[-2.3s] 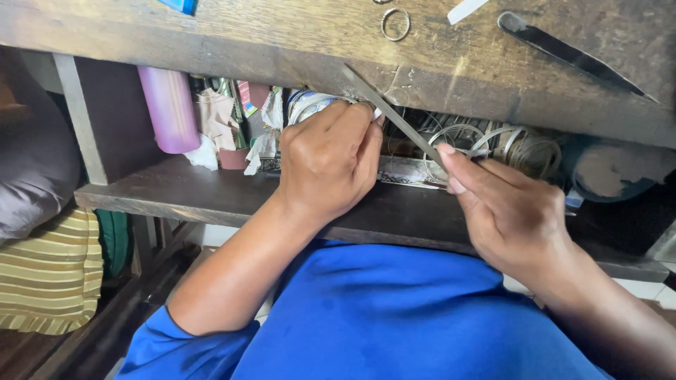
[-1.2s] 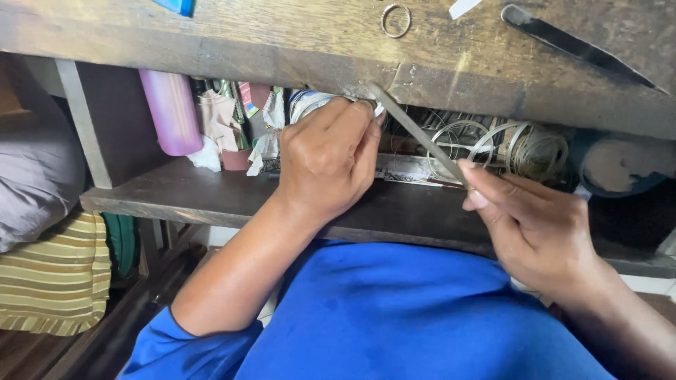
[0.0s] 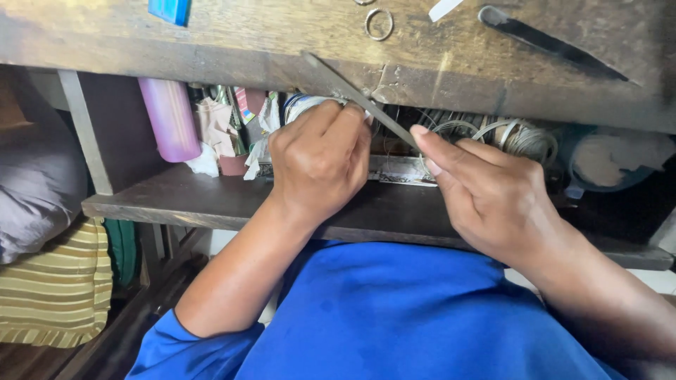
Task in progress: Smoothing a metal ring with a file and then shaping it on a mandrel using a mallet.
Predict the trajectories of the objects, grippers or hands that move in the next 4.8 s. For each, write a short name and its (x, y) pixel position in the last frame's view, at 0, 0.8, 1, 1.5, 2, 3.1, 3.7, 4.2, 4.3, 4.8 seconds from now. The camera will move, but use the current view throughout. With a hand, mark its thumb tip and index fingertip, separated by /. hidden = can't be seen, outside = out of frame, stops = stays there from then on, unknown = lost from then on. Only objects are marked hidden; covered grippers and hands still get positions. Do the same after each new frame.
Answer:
metal file with wooden handle: (391, 125) (432, 89) (410, 114) (395, 106) (399, 86) (428, 73) (452, 127) (417, 111) (437, 137) (437, 139)
silver ring: (368, 114) (369, 139) (390, 153) (421, 167) (416, 152) (361, 103) (379, 95) stops
left hand: (342, 113)/(345, 146) (371, 142)/(367, 143) (393, 160)/(383, 160) (422, 176)/(411, 177) (419, 158)/(407, 167) (355, 109)/(365, 108) (372, 101)/(383, 104) (370, 95)/(381, 104) stops
right hand: (440, 158)/(421, 130) (475, 143)/(461, 112) (442, 172)/(444, 131) (436, 163)/(436, 123) (434, 156)/(440, 102) (462, 138)/(457, 102) (488, 166)/(481, 138) (462, 147)/(448, 124) (482, 167)/(462, 146) (470, 170)/(462, 146)

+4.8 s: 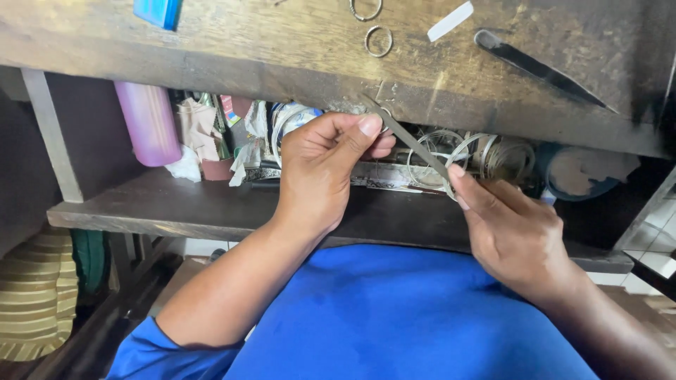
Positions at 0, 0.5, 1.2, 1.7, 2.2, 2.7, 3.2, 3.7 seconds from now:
metal file with wooden handle: (433, 161) (402, 102) (392, 154) (400, 103) (447, 165) (417, 152) (416, 154) (429, 105)
silver ring: (381, 120) (425, 172) (413, 179) (389, 138) (373, 123) (371, 120) (373, 119) (396, 150)
left hand: (374, 122)/(379, 128) (415, 180)/(417, 178) (400, 167)/(405, 183) (382, 142)/(385, 148) (365, 127)/(372, 133) (364, 122)/(369, 129) (364, 122)/(370, 129) (385, 153)/(395, 159)
right hand: (462, 192)/(457, 172) (439, 178)/(445, 125) (429, 191)/(422, 156) (432, 173)/(431, 136) (483, 200)/(475, 177) (456, 186)/(447, 163) (452, 187)/(445, 162) (463, 162)/(460, 127)

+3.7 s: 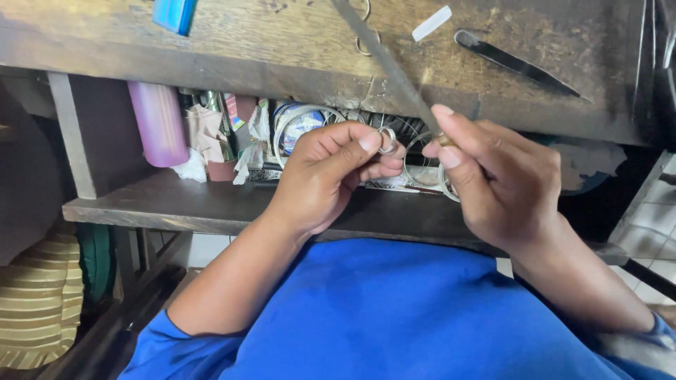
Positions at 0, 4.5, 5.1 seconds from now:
metal file with wooden handle: (412, 95) (474, 110) (491, 97)
silver ring: (384, 139) (454, 157) (458, 151)
left hand: (374, 142)/(384, 148) (491, 194)/(486, 187) (467, 154)/(466, 164)
right hand: (445, 146)/(441, 114) (462, 169)/(494, 116) (465, 159)/(518, 114)

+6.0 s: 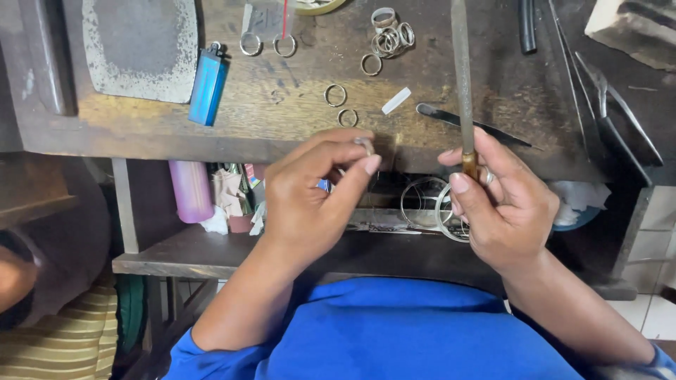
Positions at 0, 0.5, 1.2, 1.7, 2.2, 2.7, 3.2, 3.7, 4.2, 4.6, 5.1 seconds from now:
metal file with wooden handle: (466, 116) (459, 117) (415, 110) (429, 113) (423, 112) (433, 108) (518, 86) (528, 94) (536, 106) stops
silver ring: (363, 147) (344, 104) stops
left hand: (373, 158)/(370, 160) (341, 109)/(336, 109) (511, 202)/(535, 138) unknown
right hand: (457, 175)/(480, 130) (457, 172)/(476, 130) (468, 177)/(496, 132) (479, 178)/(510, 134) (475, 179)/(513, 137) (490, 177)/(517, 133) (577, 158)/(586, 114) (595, 136)/(576, 108) (557, 186)/(545, 171) (447, 232)/(435, 214) (434, 234)/(423, 216)

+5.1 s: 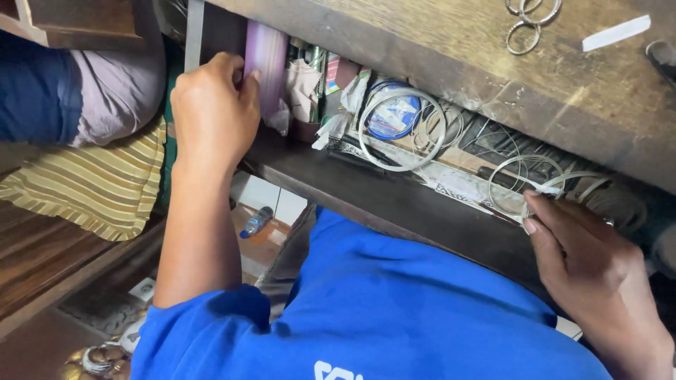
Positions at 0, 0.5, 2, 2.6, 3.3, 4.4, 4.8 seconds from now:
tapered steel ring mandrel: hidden hidden hidden (286, 84) (255, 49) (308, 219) (435, 163)
purple plastic bottle: (265, 65) (319, 82) (350, 67) stops
left hand: (254, 78)/(242, 78) (314, 68)/(291, 45) (299, 87)/(279, 77) (308, 73)/(292, 55) (263, 94)/(226, 50) (221, 319)/(236, 282) (385, 273)/(397, 244)
right hand: (537, 224)/(531, 199) (531, 223)/(527, 200) (539, 227)/(535, 193) (546, 227)/(544, 194) (549, 227)/(546, 190) (537, 233)/(534, 199) (537, 246)/(529, 215)

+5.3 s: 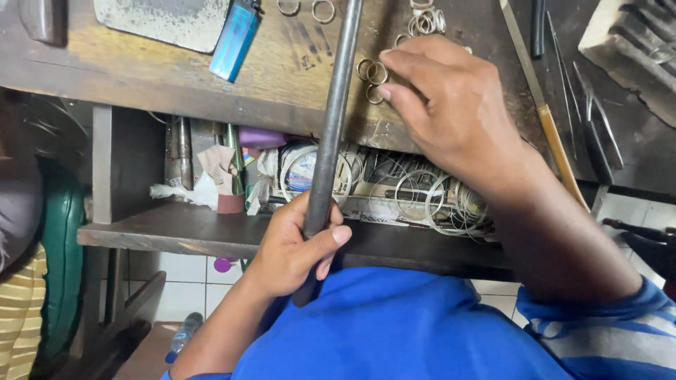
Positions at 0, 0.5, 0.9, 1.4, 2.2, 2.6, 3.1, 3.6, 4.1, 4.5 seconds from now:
silver ring: (377, 73) (547, 29) (573, 62) (439, 206) (495, 189) (508, 179) (457, 192) (433, 242) (399, 252) (378, 249)
tapered steel ring mandrel: (332, 137) (386, 152) (411, 198) (471, 201) (478, 249) (497, 247) (449, 210) (456, 236) (454, 218) (441, 199)
left hand: (350, 229)/(333, 233) (358, 267)/(337, 262) (372, 293)/(356, 282) (427, 309)/(401, 301) (500, 356)/(520, 299) (543, 372)/(554, 313) (431, 274)/(437, 192) (396, 312)/(422, 228) (380, 320)/(405, 238) (357, 311)/(383, 234)
right hand: (386, 84)/(386, 58) (567, 39)/outside (601, 77)/(618, 2) (471, 220)/(461, 143) (525, 193)/(492, 126) (532, 176)/(499, 118) (474, 200)/(508, 114) (387, 242)/(365, 205) (194, 148)/(186, 142) (196, 131)/(195, 133)

